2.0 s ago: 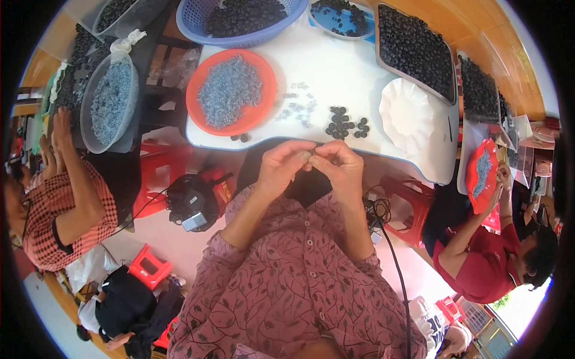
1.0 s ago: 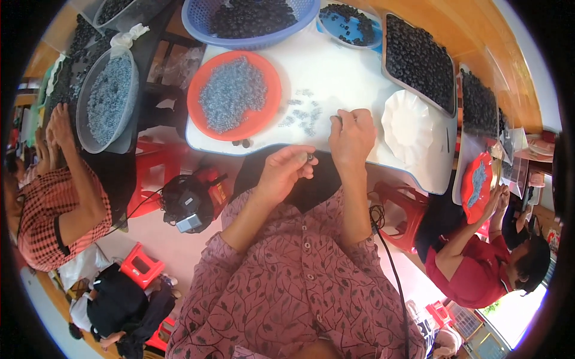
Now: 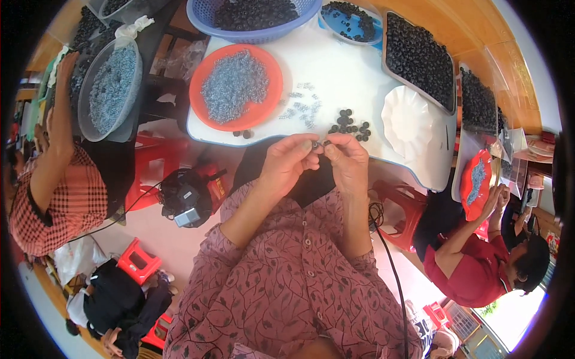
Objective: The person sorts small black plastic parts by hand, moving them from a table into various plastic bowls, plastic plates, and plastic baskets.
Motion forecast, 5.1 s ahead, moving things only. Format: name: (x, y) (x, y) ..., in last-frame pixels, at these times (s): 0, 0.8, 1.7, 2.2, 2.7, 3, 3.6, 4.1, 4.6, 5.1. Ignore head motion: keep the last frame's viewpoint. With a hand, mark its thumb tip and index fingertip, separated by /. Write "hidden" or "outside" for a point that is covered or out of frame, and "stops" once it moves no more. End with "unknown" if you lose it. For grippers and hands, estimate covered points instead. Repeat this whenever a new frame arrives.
left hand: (306, 143)/(315, 137) (309, 146)/(317, 139) (306, 145)/(314, 138) (311, 153)/(313, 143) (308, 155)/(313, 147) (300, 144)/(307, 140) (260, 9)/(262, 16) (283, 107)/(283, 101) (312, 139)/(312, 132) (331, 137)/(331, 130)
right hand: (328, 146)/(328, 138) (321, 152)/(326, 144) (321, 151)/(323, 144) (315, 155)/(316, 149) (325, 159)/(328, 146) (327, 156)/(331, 143) (322, 151)/(324, 141) (315, 131)/(317, 122) (326, 150)/(329, 147) (338, 158)/(340, 154)

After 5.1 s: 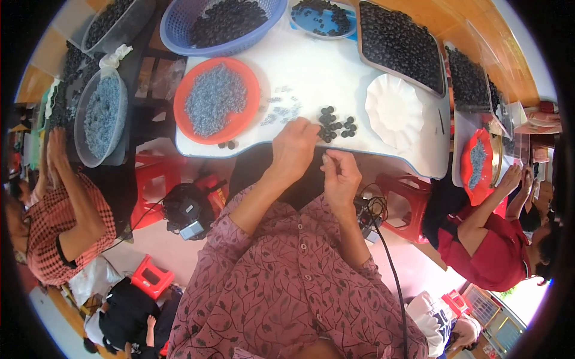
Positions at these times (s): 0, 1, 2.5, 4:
small round black plastic part: hidden (311, 151) (300, 163) (300, 165)
left hand: (317, 137)/(315, 130) (293, 148)/(300, 142) (294, 159)/(302, 155) (294, 162)/(302, 160)
right hand: (327, 156)/(329, 153) (317, 159)/(320, 151) (303, 166)/(307, 163) (301, 170)/(306, 170)

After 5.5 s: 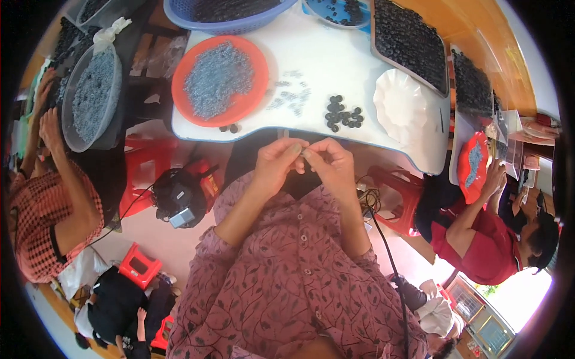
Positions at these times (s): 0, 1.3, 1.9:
right hand: (307, 152)/(308, 152) (349, 112)/(351, 109) (346, 110)/(347, 106)

